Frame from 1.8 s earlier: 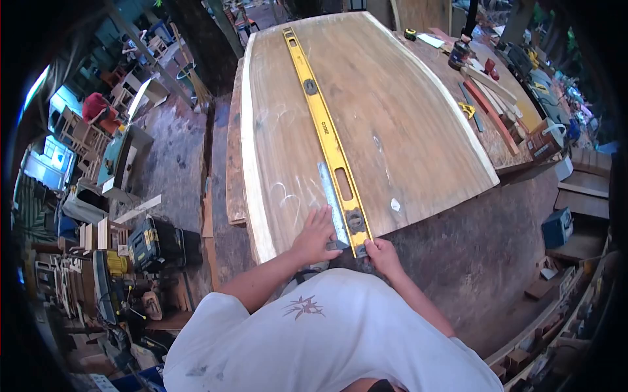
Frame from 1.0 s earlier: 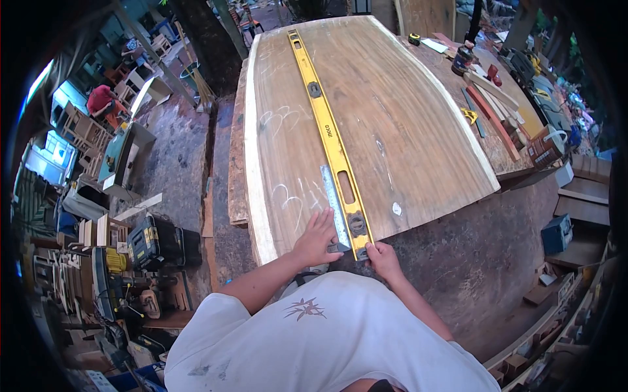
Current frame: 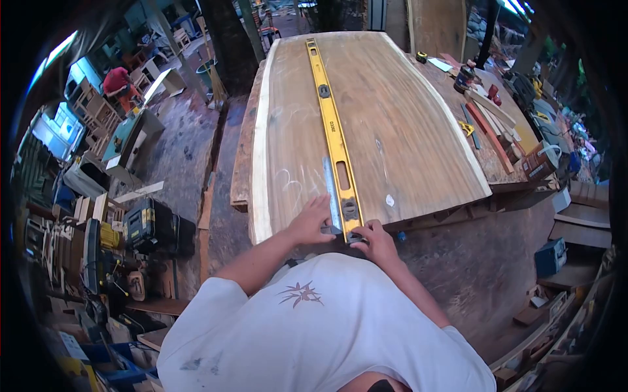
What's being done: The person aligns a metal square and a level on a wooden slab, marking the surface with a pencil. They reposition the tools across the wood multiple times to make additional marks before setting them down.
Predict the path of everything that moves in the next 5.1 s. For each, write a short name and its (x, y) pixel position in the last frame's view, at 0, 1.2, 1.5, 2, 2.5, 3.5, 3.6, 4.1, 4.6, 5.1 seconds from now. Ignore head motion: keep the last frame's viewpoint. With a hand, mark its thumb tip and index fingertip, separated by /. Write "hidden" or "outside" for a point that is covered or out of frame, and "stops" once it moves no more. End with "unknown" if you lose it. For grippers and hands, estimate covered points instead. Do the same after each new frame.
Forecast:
left hand: (331, 237)/(324, 223) (332, 238)/(325, 224) (332, 238)/(325, 225) (332, 238)/(324, 224) (332, 237)/(325, 224) (332, 236)/(324, 223) (331, 236)/(324, 223) (331, 237)/(326, 224) (321, 233)/(319, 221) (318, 236)/(320, 223)

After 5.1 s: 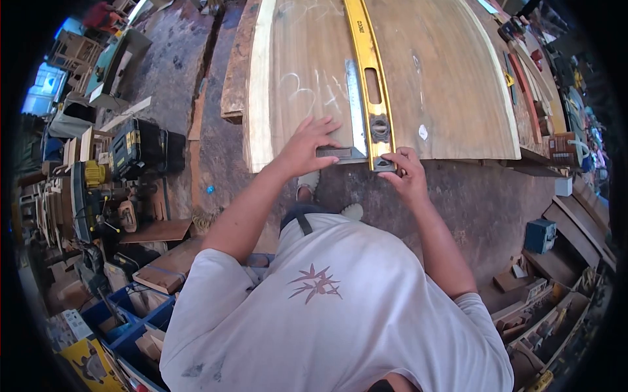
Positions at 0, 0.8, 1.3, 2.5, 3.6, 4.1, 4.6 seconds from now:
yellow spirit level: (363, 39) (358, 43) (390, 37) (394, 22) (413, 129) stops
metal try square: (356, 118) (351, 116) (357, 99) (359, 113) (361, 123) (362, 136) (361, 137)
left hand: (332, 163)/(337, 146) (312, 170)/(313, 150) (327, 137)/(328, 124) (331, 151)/(340, 134) (320, 161)/(328, 145) (317, 161)/(328, 147) (314, 158)/(327, 144)
right hand: (380, 177)/(385, 157) (373, 170)/(391, 136) (413, 134)/(440, 119) (419, 134)/(443, 121) (368, 158)/(368, 149) (369, 160)/(372, 156) (369, 159)/(372, 155)

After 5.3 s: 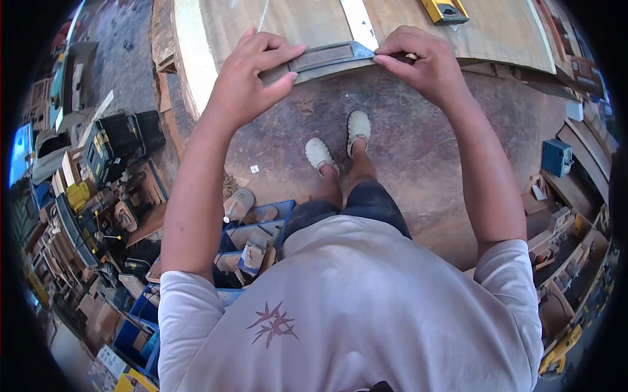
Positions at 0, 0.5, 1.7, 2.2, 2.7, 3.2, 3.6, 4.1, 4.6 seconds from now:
yellow spirit level: (444, 10) (444, 10) hidden outside hidden outside outside outside outside
metal try square: (360, 27) (360, 27) (350, 5) (353, 4) outside (348, 1) (350, 4) outside outside
left hand: (284, 73)/(303, 48) (285, 75)/(304, 50) (342, 13)/outside (347, 14)/outside (345, 15)/outside (348, 17)/outside (347, 15)/outside (322, 76)/(323, 42) (320, 73)/(325, 46)
right hand: (378, 59)/(381, 52) (379, 59)/(382, 53) (404, 82)/(439, 57) (394, 92)/(431, 58) (393, 93)/(431, 62) (389, 92)/(428, 64) stops

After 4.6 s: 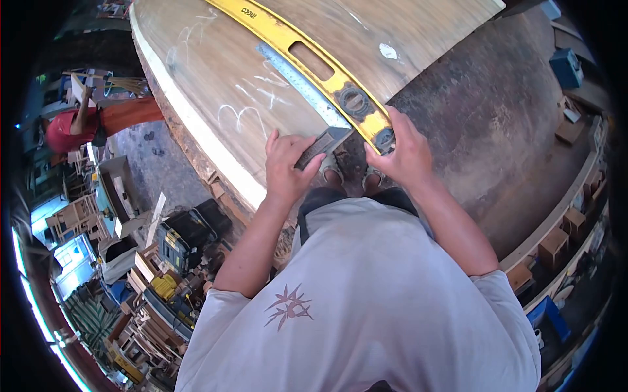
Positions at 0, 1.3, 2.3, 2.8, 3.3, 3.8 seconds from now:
yellow spirit level: (257, 18) (309, 62) (328, 63) (353, 82) stops
metal try square: (312, 95) (313, 99) (305, 100) (320, 103) (322, 105) (326, 108)
left hand: (320, 157)/(313, 139) (303, 164)/(305, 139) (277, 190)/(267, 171) (301, 173)/(292, 153) stops
right hand: (369, 148)/(387, 107) (369, 144)/(387, 105) (398, 118)/(407, 90) (354, 130)/(350, 121) stops

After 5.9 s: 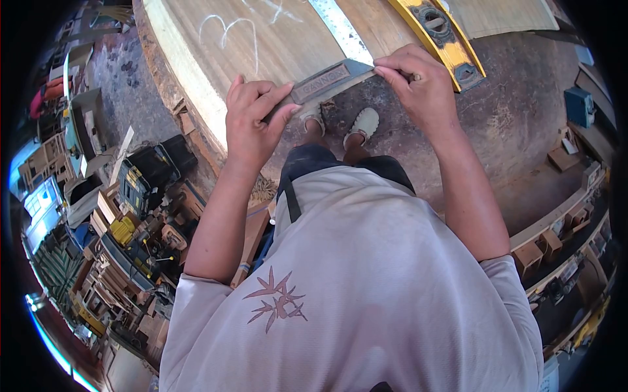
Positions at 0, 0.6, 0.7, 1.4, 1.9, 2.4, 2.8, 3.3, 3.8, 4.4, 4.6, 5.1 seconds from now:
yellow spirit level: (436, 31) (436, 31) (436, 31) outside outside outside outside outside outside outside stops
metal try square: (348, 39) (331, 16) (331, 16) (331, 16) (331, 16) (330, 10) (332, 14) (330, 16) (330, 22) (325, 16) stops
thin wooden pencil: (401, 73) (457, 1) outside hidden hidden hidden hidden hidden hidden hidden hidden hidden
left hand: (295, 109)/(291, 86) (281, 71)/(269, 39) (292, 44)/(282, 12) unknown
right hand: (377, 70)/(379, 62) outside outside (419, 72)/(447, 53) (389, 86)/(422, 59) (395, 85)/(425, 57) (394, 86)/(425, 55) (391, 89)/(423, 59) (386, 93)/(426, 58) (387, 96)/(424, 56) (382, 102)/(420, 57) (379, 96)/(425, 56)

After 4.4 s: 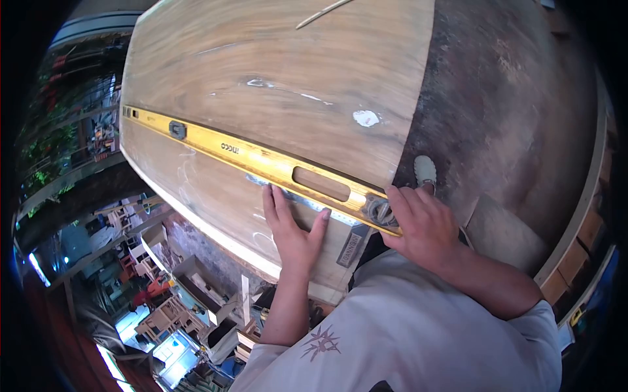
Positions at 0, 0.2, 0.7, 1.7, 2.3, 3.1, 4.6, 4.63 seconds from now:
yellow spirit level: (234, 150) (236, 150) (236, 155) (234, 157) (244, 174) (254, 196) stops
metal try square: (314, 206) (313, 207) (312, 207) (314, 205) (327, 211) stops
left hand: (325, 212)/(276, 185) (324, 213)/(276, 186) (323, 212)/(279, 183) (327, 210)/(280, 183) (354, 253)/(323, 225) (353, 255)/(339, 247) (346, 263)/(341, 245) (346, 263)/(341, 245)

